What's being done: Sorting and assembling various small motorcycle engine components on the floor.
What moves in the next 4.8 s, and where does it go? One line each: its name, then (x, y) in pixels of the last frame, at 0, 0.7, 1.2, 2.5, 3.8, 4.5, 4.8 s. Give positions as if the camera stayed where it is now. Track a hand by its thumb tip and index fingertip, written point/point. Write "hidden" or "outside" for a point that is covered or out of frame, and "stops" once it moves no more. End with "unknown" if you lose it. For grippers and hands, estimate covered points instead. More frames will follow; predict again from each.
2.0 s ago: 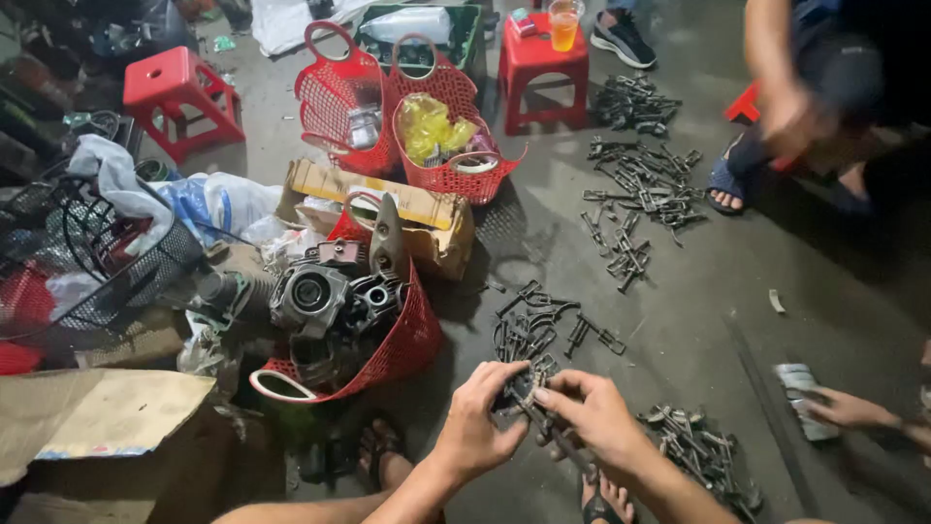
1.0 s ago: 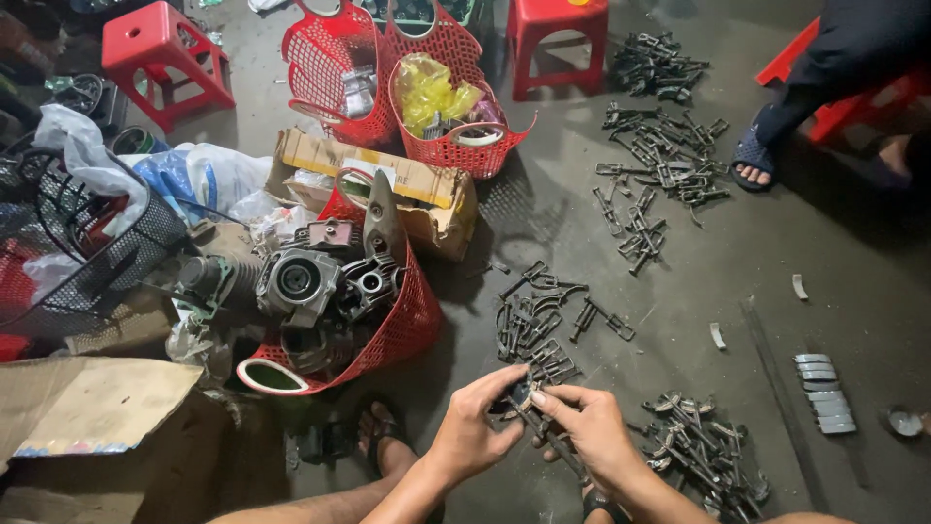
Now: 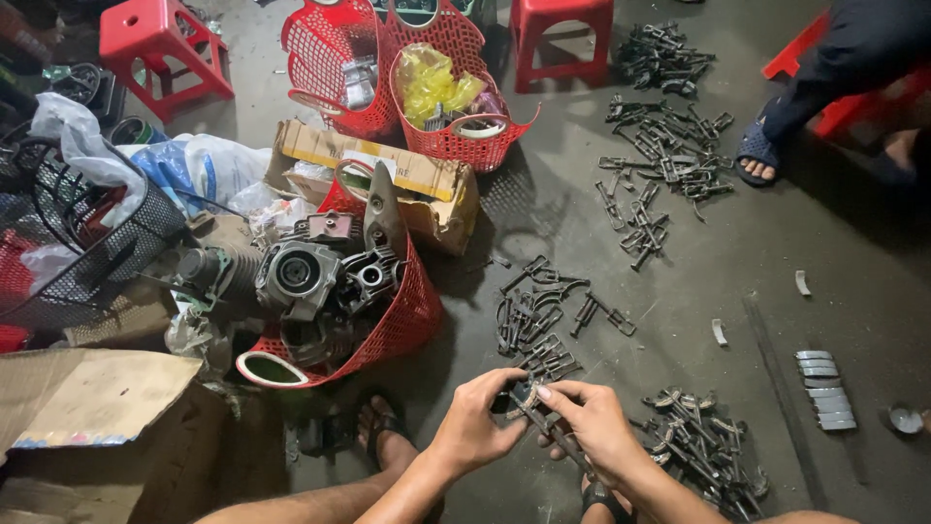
bolt clamp with curved shoe: (538, 410) (519, 395) (513, 386) (515, 387) (519, 385) (526, 404) (527, 414)
left hand: (521, 416)/(524, 374) (504, 396)/(504, 353) (498, 391)/(493, 347) (499, 394)/(494, 347) (503, 398)/(497, 345) (516, 414)/(512, 368) (516, 427)/(519, 376)
right hand: (544, 391)/(534, 395) (540, 437)/(550, 415) (540, 412)/(549, 403) (545, 414)/(548, 405) (557, 395)/(555, 421) (534, 439)/(547, 439) (537, 477)/(563, 465)

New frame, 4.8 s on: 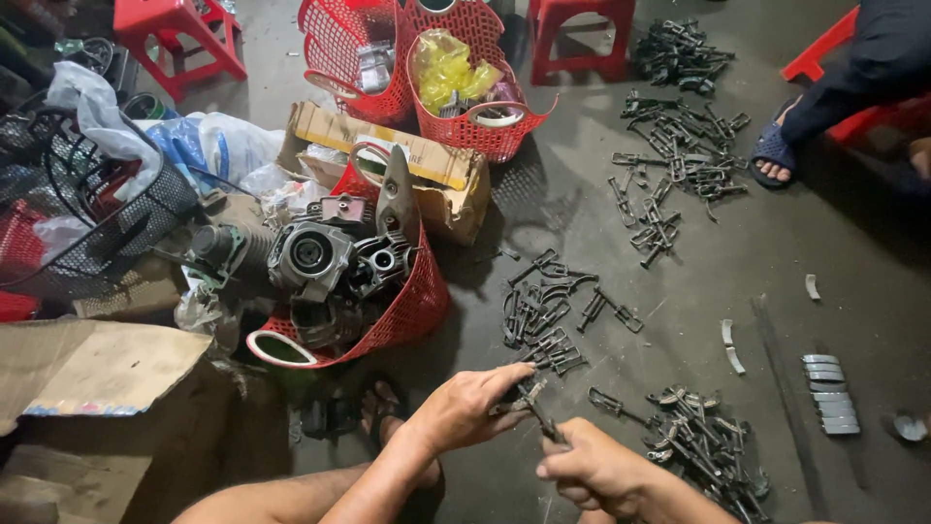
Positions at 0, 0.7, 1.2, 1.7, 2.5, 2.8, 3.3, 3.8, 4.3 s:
bolt clamp with curved shoe: (534, 406) (540, 387) (543, 390) (548, 385) (536, 400) (536, 405) (536, 413) (533, 407) (526, 412)
left hand: (523, 418)/(528, 368) (517, 405)/(517, 358) (506, 404)/(513, 370) (519, 411)/(518, 356) (523, 413)/(529, 367) (525, 420)/(528, 375) (519, 426)/(543, 374) (531, 418)/(506, 324) (521, 416)/(528, 351)
right hand: (541, 469)/(567, 458) (549, 418)/(566, 432) (552, 422)/(566, 440) (556, 413)/(578, 427) (542, 444)/(563, 429) (547, 442)/(554, 436) (538, 474)/(552, 476) (554, 436)/(567, 426) (541, 441)/(557, 444)

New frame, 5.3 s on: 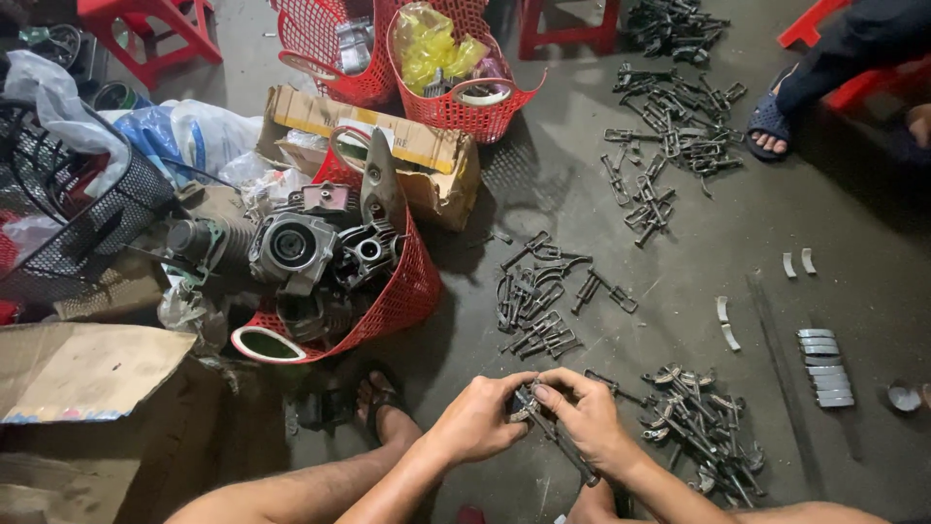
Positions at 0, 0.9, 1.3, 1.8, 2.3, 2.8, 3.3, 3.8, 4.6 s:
bolt clamp with curved shoe: (544, 422) (533, 385) (522, 378) (518, 358) (515, 374) (526, 393) (524, 387) (518, 377) (523, 377)
metal loop clamp with bolt: (614, 387) (602, 385) (599, 384) (579, 343) (570, 382) (572, 404) (570, 396) (575, 390) (570, 397)
left hand: (525, 423)/(538, 378) (520, 388)/(520, 336) (503, 380)/(497, 335) (497, 364)/(486, 332) (505, 377)/(503, 367) (509, 404)/(516, 401) (513, 402)/(526, 393) (509, 382)/(510, 368) (512, 386)/(503, 355)
right hand: (538, 392)/(533, 387) (560, 322)/(550, 327) (593, 396)/(603, 363) (576, 321)/(569, 316) (535, 388)/(556, 364) (557, 410)/(571, 387) (552, 387)/(572, 381) (566, 368)/(569, 366) (578, 362)/(566, 387)

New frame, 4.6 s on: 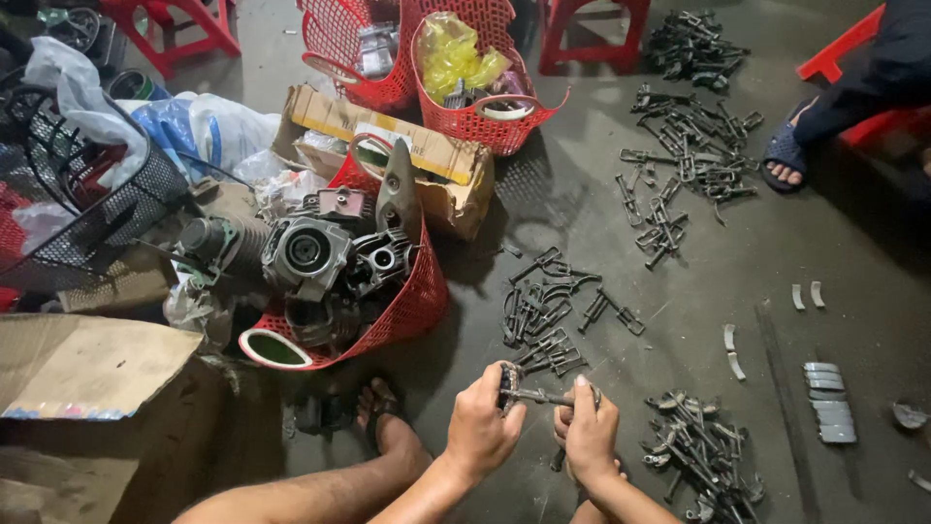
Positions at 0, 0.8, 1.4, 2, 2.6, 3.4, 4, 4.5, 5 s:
bolt clamp with curved shoe: (529, 393) (527, 394) (522, 378) (511, 401) (496, 437) (548, 372) (593, 366) (596, 365) (588, 359)
metal loop clamp with bolt: (576, 415) (566, 418) (589, 407) (579, 431) (571, 461) (613, 417) (632, 385) (656, 365) (637, 334)
left hand: (519, 402)/(512, 371) (509, 401)/(515, 359) (468, 330)/(513, 342) (445, 324)/(503, 320) (422, 325)/(493, 298) (485, 340)/(505, 333) (607, 368)/(610, 385) (601, 378)/(583, 387) (594, 370)/(580, 380)
right hand: (584, 379)/(571, 404) (567, 390)/(561, 417) (562, 403)/(563, 400) (552, 426)/(544, 425) (540, 457)/(540, 440) (590, 388)/(585, 401) (614, 378)/(607, 395) (647, 369)/(650, 365) (624, 339)/(629, 332)

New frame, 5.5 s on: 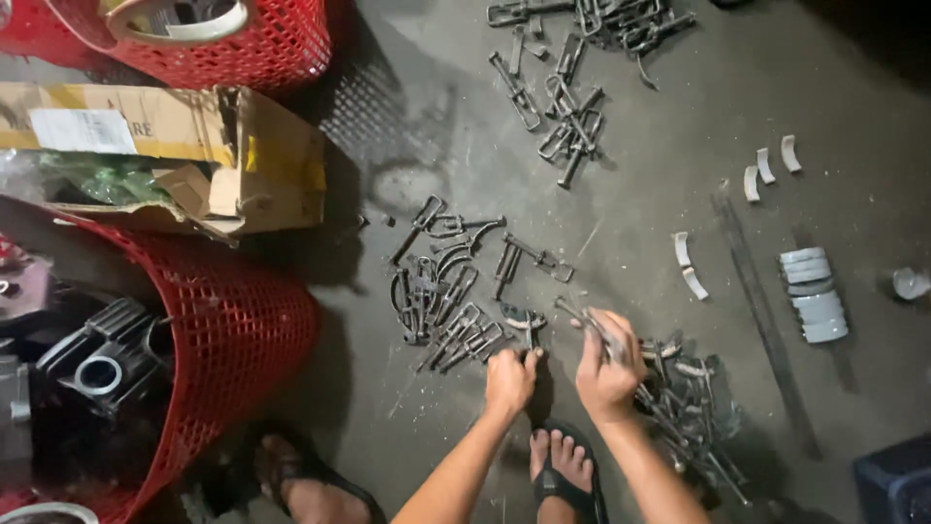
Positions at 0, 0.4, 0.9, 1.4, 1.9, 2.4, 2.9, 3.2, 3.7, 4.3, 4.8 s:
bolt clamp with curved shoe: (528, 332) (525, 331) (524, 331) (611, 370) hidden hidden hidden hidden hidden hidden hidden
metal loop clamp with bolt: (594, 327) (576, 342) (571, 378) (574, 384) (579, 392) stops
metal loop clamp with bolt: (541, 259) (541, 259) (541, 259) (541, 259) (541, 259) (541, 259) (542, 272) (498, 309) (503, 315) (496, 311) (496, 300)
dark narrow metal clamp: (505, 268) (505, 268) (505, 268) (505, 268) (505, 268) (484, 246) (472, 258) stops
curved silver metal shoe: hidden hidden hidden hidden hidden hidden hidden hidden hidden (839, 335) (812, 352)
left hand: (537, 350)/(527, 360) (535, 351)/(524, 362) (535, 353)/(525, 357) (616, 379)/(596, 378) (506, 288)/(489, 280) (487, 263)/(466, 239) (520, 295)/(520, 281) (496, 313)/(490, 303) (501, 322)/(497, 307) (497, 314)/(492, 302) (487, 301)/(486, 293)
right hand: (593, 323)/(595, 313) (559, 331)/(562, 326) (562, 386)/(576, 389) (545, 445)/(546, 429) (589, 322)/(594, 314) (600, 287)/(604, 279) (684, 240)/(709, 238) (688, 256)/(700, 249) (838, 341)/(858, 327) (824, 338)/(846, 325) (823, 384)/(841, 369)

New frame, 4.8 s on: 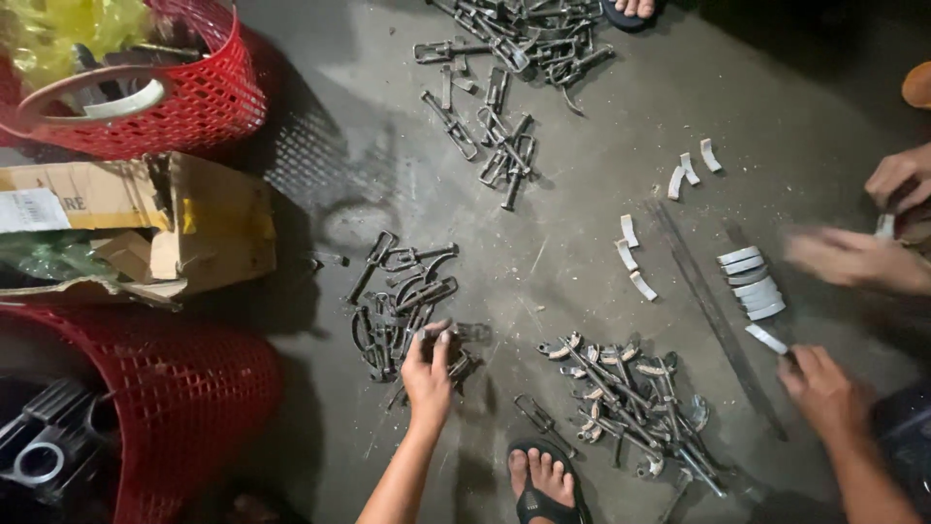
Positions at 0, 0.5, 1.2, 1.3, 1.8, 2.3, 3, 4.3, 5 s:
metal loop clamp with bolt: (454, 332) (460, 327) (465, 324) (464, 323) (464, 324) (467, 327) (469, 329) (467, 323) (473, 320)
curved silver metal shoe: (767, 339) (506, 338) (490, 323) (489, 323) (488, 326) (492, 328) (493, 332) (492, 324) (500, 327)
curved pale friction lining: (643, 285) (643, 285) (643, 285) (643, 285) (643, 285) (598, 298) (499, 340) hidden hidden
left hand: (445, 335)/(444, 326) (459, 329)/(460, 322) (466, 328)/(464, 316) (467, 328)/(464, 315) (466, 330)/(462, 317) (468, 333)/(462, 319) (468, 334)/(465, 318) (467, 329)/(464, 313) (472, 324)/(467, 312)
right hand: (781, 369)/(794, 353) (528, 355)/(535, 342) (506, 337)/(511, 323) (509, 332)/(518, 313) (642, 311)/(660, 297) (608, 318)/(616, 312) (508, 334)/(505, 346) (481, 258)/(487, 240) (525, 330)/(530, 324)

